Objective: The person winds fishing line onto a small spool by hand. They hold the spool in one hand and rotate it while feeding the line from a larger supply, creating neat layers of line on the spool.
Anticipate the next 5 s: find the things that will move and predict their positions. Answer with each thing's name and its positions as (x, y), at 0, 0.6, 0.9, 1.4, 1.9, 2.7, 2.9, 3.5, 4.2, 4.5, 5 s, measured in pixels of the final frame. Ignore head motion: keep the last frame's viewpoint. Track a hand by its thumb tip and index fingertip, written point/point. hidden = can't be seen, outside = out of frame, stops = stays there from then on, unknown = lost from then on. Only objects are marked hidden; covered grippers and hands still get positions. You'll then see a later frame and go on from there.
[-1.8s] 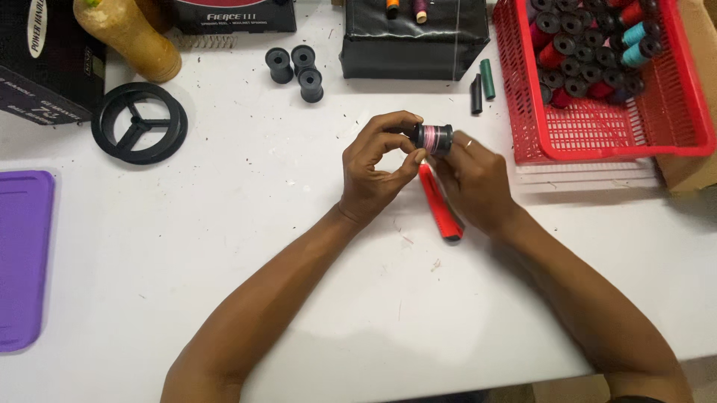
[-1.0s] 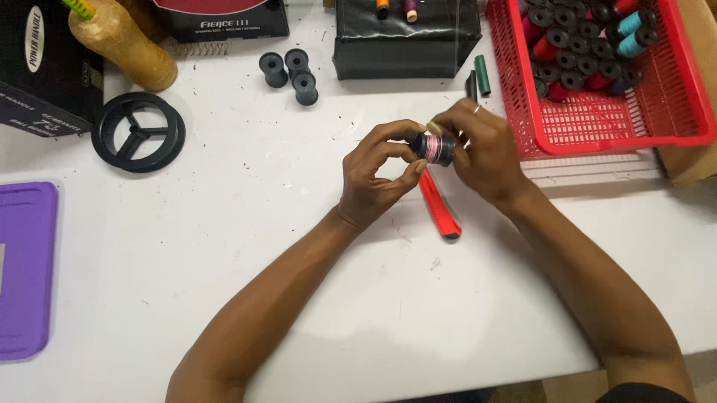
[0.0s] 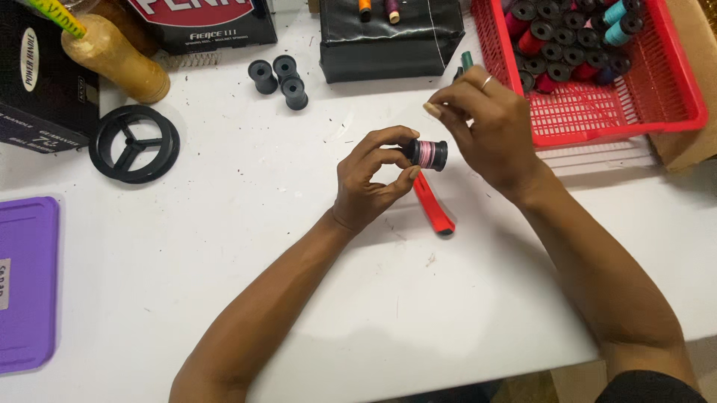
thin pink line strand: (437, 56) (439, 64) (438, 60) (413, 72) (459, 46) hidden hidden (435, 71) (443, 66) (428, 74) (462, 40)
right hand: (430, 101)/(437, 102) (437, 180)/(436, 180) (442, 119)/(447, 121) (416, 177)/(412, 180) (456, 123)/(458, 127) (439, 183)/(437, 191) (460, 130)/(461, 138) (421, 174)/(419, 175) (431, 131)/(428, 133) (421, 182)/(419, 183) (453, 104)/(455, 111)

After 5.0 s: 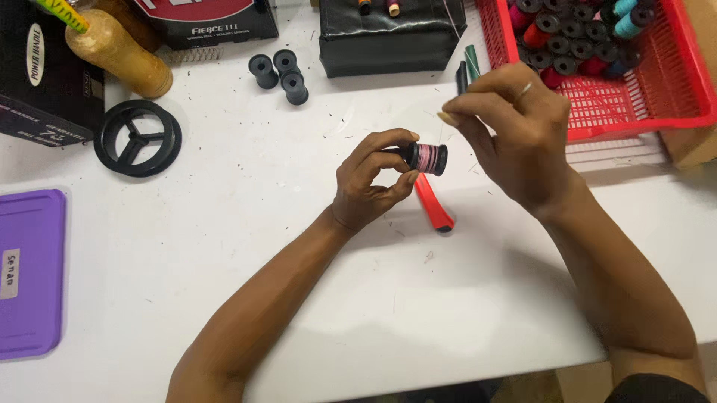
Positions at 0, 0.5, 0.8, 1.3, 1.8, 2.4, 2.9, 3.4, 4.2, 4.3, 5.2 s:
small black spool with pink line: (428, 158) (405, 137) (397, 127) (395, 124) (407, 133) (410, 151) (388, 127) (389, 124) (403, 137) (401, 137) (413, 143)
thin pink line strand: (457, 34) (421, 69) (425, 65) (457, 52) (500, 35) (427, 52) hidden hidden (409, 60) (406, 65) (435, 111)
left hand: (420, 171)/(405, 173) (397, 149)/(383, 155) (387, 138)/(377, 148) (385, 135)/(378, 140) (394, 142)/(386, 146) (397, 163)/(387, 166) (375, 141)/(368, 150) (380, 137)/(372, 146) (390, 149)/(382, 153) (389, 148)/(382, 152) (403, 153)/(391, 161)
right hand: (449, 99)/(450, 106) (413, 178)/(413, 174) (417, 213)/(421, 218) (427, 274)/(437, 273) (487, 110)/(480, 106) (429, 24)/(437, 33) (417, 156)/(416, 155) (429, 220)/(431, 222) (412, 64)/(425, 72) (407, 83)/(418, 88) (440, 99)/(447, 107)

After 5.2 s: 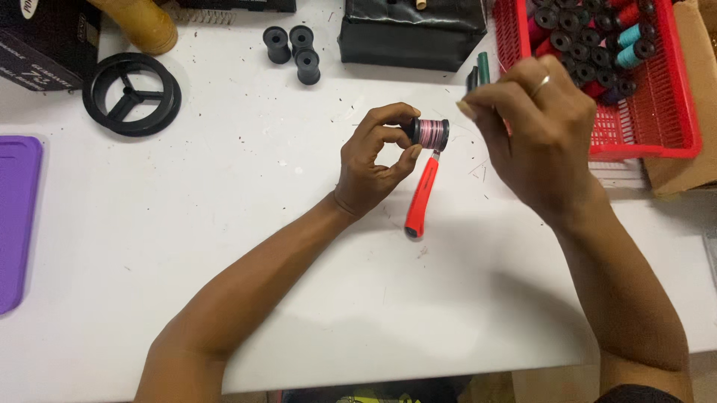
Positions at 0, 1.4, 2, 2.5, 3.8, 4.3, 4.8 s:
small black spool with pink line: (431, 133) (436, 143) (428, 132) (437, 144) (440, 150) (435, 142) (439, 144)
thin pink line strand: (460, 103) (458, 77) (458, 57) (462, 107) (460, 97) (455, 63) (496, 43)
left hand: (419, 142)/(406, 149) (424, 153)/(412, 154) (419, 143)/(405, 148) (427, 155)/(414, 157) stops
right hand: (468, 92)/(473, 101) (462, 66)/(469, 72) (426, 176)/(428, 174) (461, 97)/(473, 101) (460, 85)/(474, 90) (432, 149)/(438, 148) (463, 154)/(468, 156)

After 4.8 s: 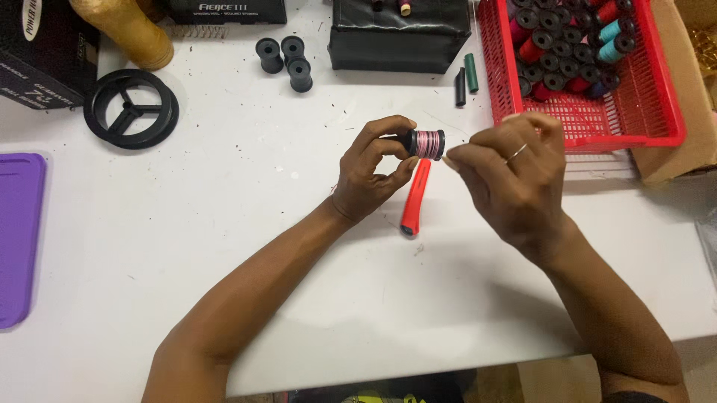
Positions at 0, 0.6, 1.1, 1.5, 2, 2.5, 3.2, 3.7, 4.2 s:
thin pink line strand: (474, 45) (432, 87) (452, 53) (447, 128) (452, 58) (458, 51) (453, 50) (446, 61) (447, 97)
right hand: (450, 151)/(455, 153) (428, 86)/(441, 87) (424, 183)/(427, 180) (446, 113)/(465, 125) (426, 114)/(432, 113) (440, 176)/(441, 176) (432, 96)/(436, 100) (429, 175)/(433, 175) (447, 81)/(462, 87)

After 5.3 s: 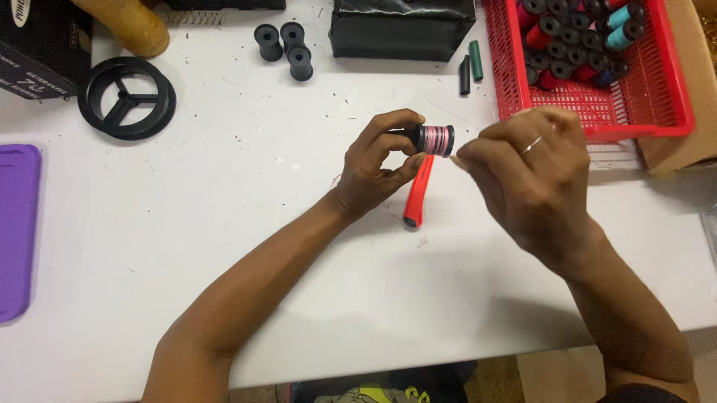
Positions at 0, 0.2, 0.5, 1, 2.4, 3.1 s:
thin pink line strand: (453, 157) (457, 101) (450, 59) (461, 46) (470, 37) (452, 55)
right hand: (454, 145)/(469, 153) (456, 84)/(477, 89) (442, 69)/(455, 74) (433, 179)/(436, 177) (450, 180)/(455, 178) (429, 107)/(433, 109)

